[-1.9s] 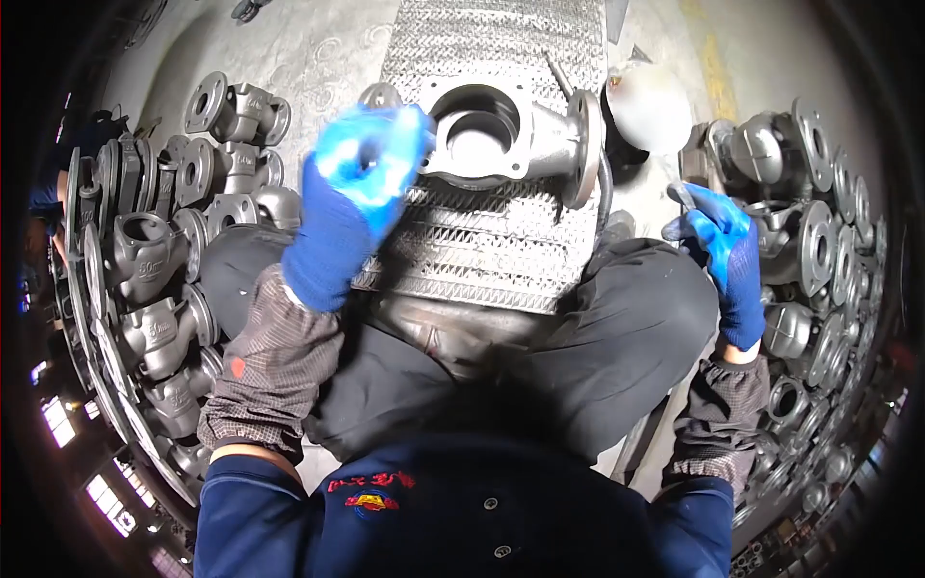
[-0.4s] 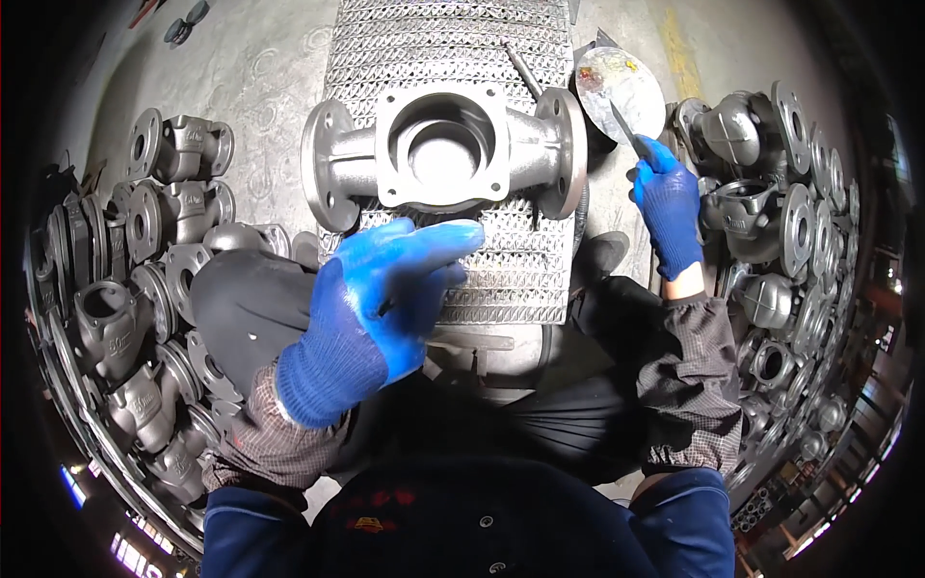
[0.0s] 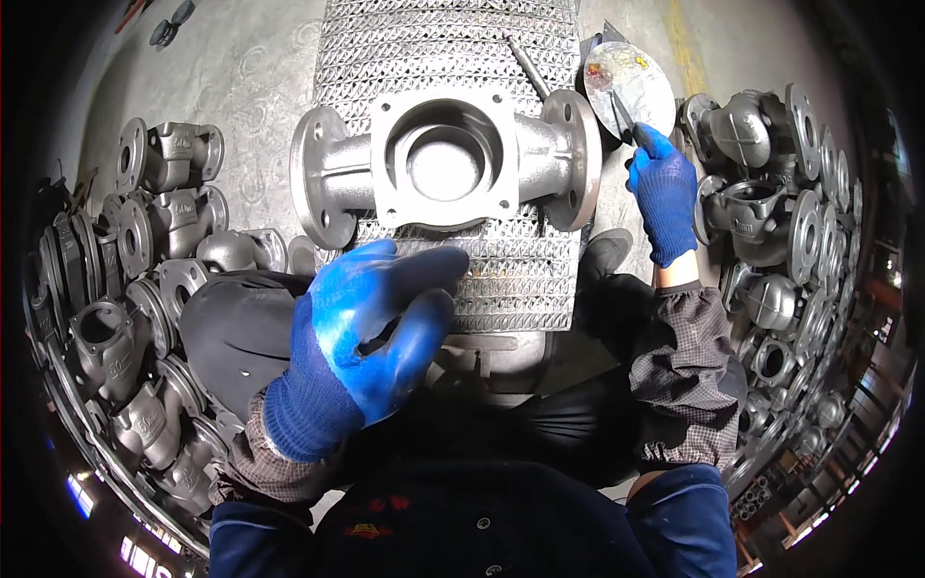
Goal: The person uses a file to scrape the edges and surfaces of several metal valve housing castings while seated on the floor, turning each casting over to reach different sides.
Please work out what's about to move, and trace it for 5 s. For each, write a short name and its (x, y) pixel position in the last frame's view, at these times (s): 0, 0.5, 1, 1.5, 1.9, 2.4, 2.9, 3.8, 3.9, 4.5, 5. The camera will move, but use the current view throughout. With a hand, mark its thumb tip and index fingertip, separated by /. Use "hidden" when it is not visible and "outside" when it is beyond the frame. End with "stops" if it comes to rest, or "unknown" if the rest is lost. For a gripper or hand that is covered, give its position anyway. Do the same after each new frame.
thin flat metal file: (627, 124) (625, 123) (623, 126) (634, 145) (621, 136) (624, 108) (622, 106) (644, 107) (653, 119) (634, 135) (634, 130)
left hand: (428, 300)/(446, 264) (420, 302)/(448, 265) (431, 310)/(451, 267) (429, 330)/(443, 303) (414, 325)/(429, 289) (408, 320)/(431, 284) (417, 323)/(434, 287) (399, 311)/(420, 271) (403, 306)/(423, 265) (390, 289)/(414, 246) (392, 295)/(416, 252)
right hand: (643, 143)/(639, 130) (640, 144)/(636, 127) (635, 144)/(625, 130) (636, 168)/(627, 148) (617, 183)/(620, 145) (638, 127)/(631, 106) (636, 125)/(630, 106) (662, 129)/(647, 111) (678, 134)/(663, 117) (653, 149)/(641, 127) (652, 146)/(644, 136)

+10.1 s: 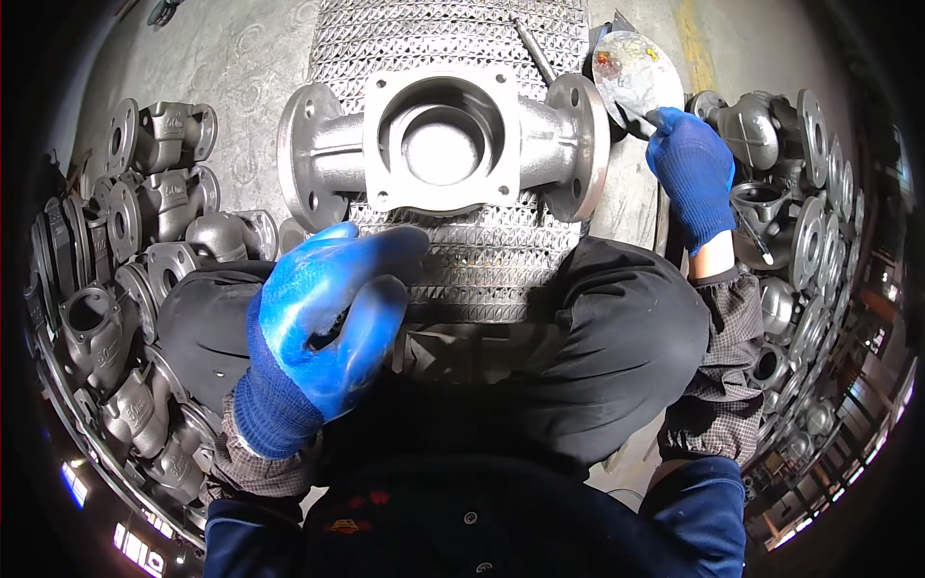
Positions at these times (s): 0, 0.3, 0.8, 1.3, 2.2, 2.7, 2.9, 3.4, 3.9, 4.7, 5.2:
silver flanged valve housing casting: (441, 142) (441, 142) (441, 142) (441, 142) (441, 142) (441, 142) (441, 142) (441, 142) (457, 124) (435, 176) (422, 194)
thin flat metal file: (645, 123) (646, 126) (642, 123) (643, 126) (641, 128) (633, 127) (632, 121) (695, 124) (581, 223) (593, 220) (657, 127)
left hand: (389, 285)/(410, 239) (395, 287)/(411, 240) (391, 286)/(409, 243) (394, 286)/(410, 237) (393, 284)/(411, 239) (371, 268)/(393, 237) (347, 259)/(368, 231) (230, 208)/(249, 162) (301, 128)/(320, 103) (294, 151)/(331, 153) (299, 198)/(314, 176)
right hand: (661, 133)/(657, 122) (663, 137)/(660, 127) (659, 132)/(651, 119) (661, 132)/(653, 119) (660, 136)/(653, 126) (643, 157)/(636, 131) (642, 155)/(637, 125) (697, 122)/(683, 93) (614, 137)/(615, 114) (564, 107)/(576, 94) (658, 151)/(655, 134)

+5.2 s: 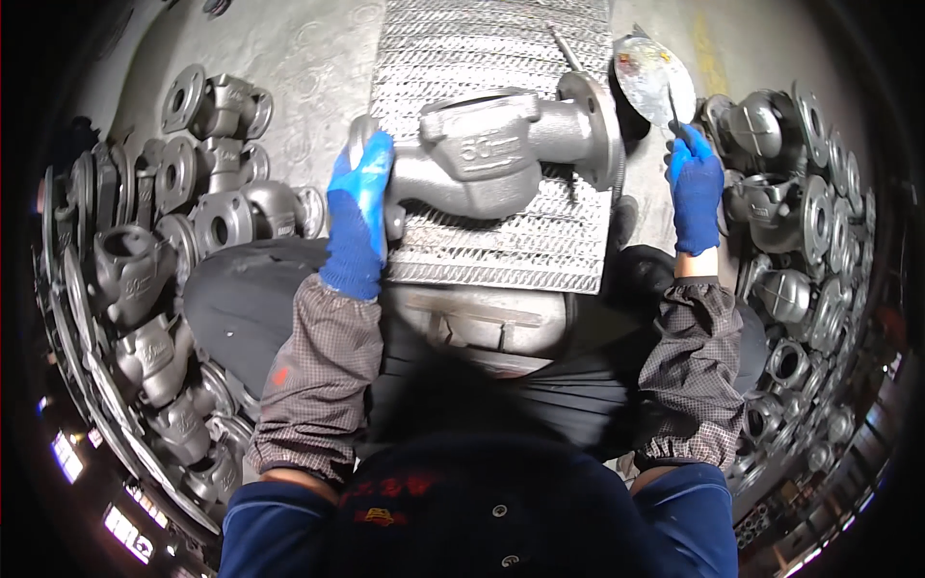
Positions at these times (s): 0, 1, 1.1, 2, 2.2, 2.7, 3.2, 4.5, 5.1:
silver flanged valve housing casting: (483, 152) (477, 152) (478, 152) (485, 151) (483, 151) (486, 151) (484, 149) (509, 124) (511, 125)
thin flat metal file: (675, 120) (657, 125) (658, 126) (663, 123) (655, 124) (658, 124) (656, 122) (545, 117) (541, 117)
left hand: (379, 140)/(388, 133) (373, 137)/(381, 132) (375, 138)/(380, 133) (377, 138)/(378, 127) (373, 138)/(383, 135) (376, 134)/(384, 130) (381, 132)/(386, 125) (414, 80)/(407, 109) (417, 82)/(406, 109)
right hand: (677, 141)/(674, 127) (669, 141)/(662, 125) (668, 142)/(662, 128) (669, 139)/(663, 127) (668, 140)/(662, 127) (669, 142)/(665, 127) (664, 140)/(659, 125) (587, 151)/(565, 109) (588, 151)/(563, 106)

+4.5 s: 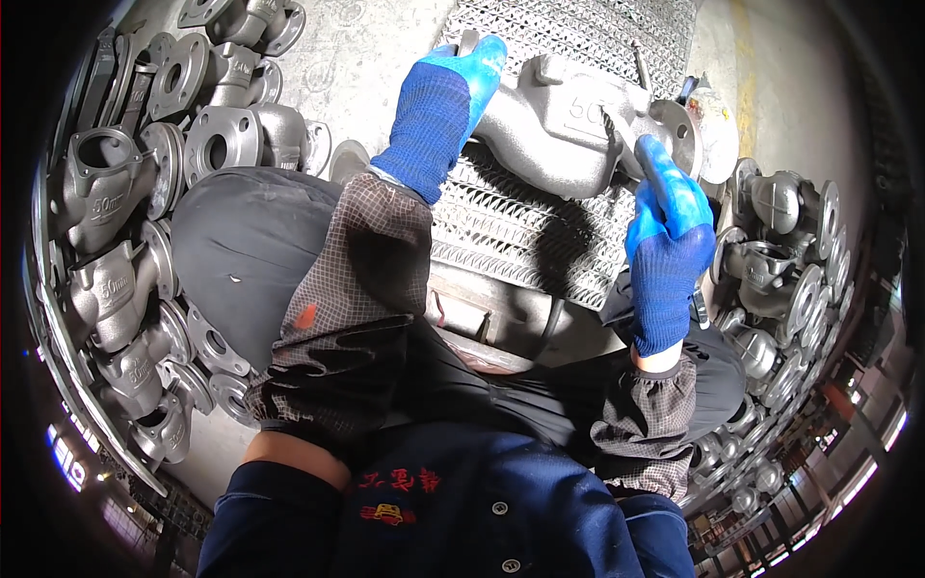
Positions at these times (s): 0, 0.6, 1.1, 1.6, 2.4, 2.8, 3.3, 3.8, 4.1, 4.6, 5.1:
left hand: (491, 45)/(464, 71) (493, 48)/(463, 70) (492, 47)/(465, 73) (492, 45)/(468, 72) (492, 46)/(470, 76) (498, 47)/(469, 74) (494, 47)/(469, 77) (503, 48)/(471, 72) (500, 50)/(470, 81) (495, 49)/(472, 73) (510, 54)/(480, 68)

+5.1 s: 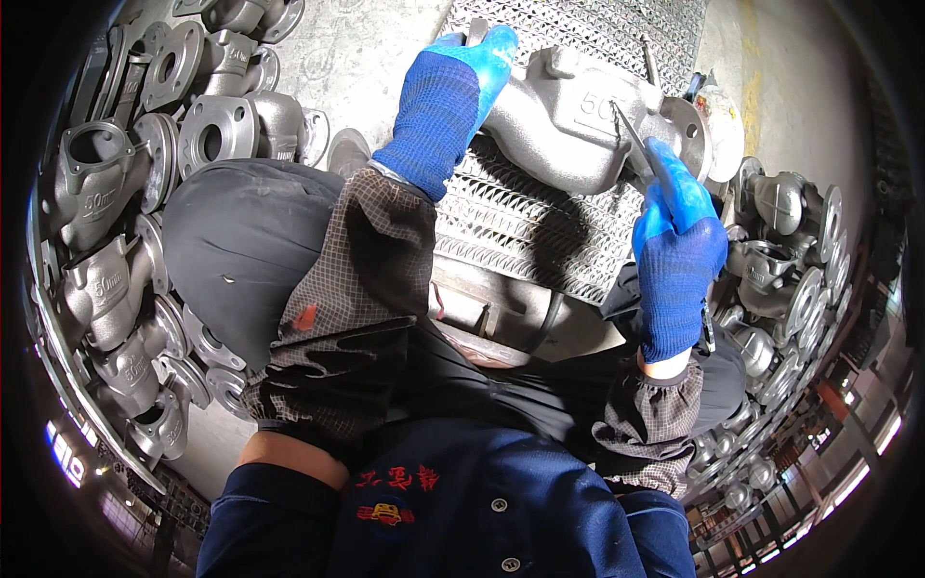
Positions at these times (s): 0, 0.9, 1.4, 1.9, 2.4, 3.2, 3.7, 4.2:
thin flat metal file: (640, 142) (636, 136) (638, 132) (639, 130) (636, 129) (638, 113) (686, 160) (643, 165)
left hand: (518, 44)/(486, 57) (499, 39)/(474, 67) (504, 36)/(475, 64) (503, 36)/(477, 62) (502, 41)/(477, 67) (503, 39)/(481, 67) (500, 38)/(474, 57) (496, 23)/(479, 43)
right hand: (661, 189)/(665, 144) (658, 186)/(656, 137) (660, 182)/(661, 135) (661, 176)/(664, 131) (658, 178)/(660, 134) (664, 163)/(662, 119) (691, 213)/(703, 169) (653, 219)/(662, 177)

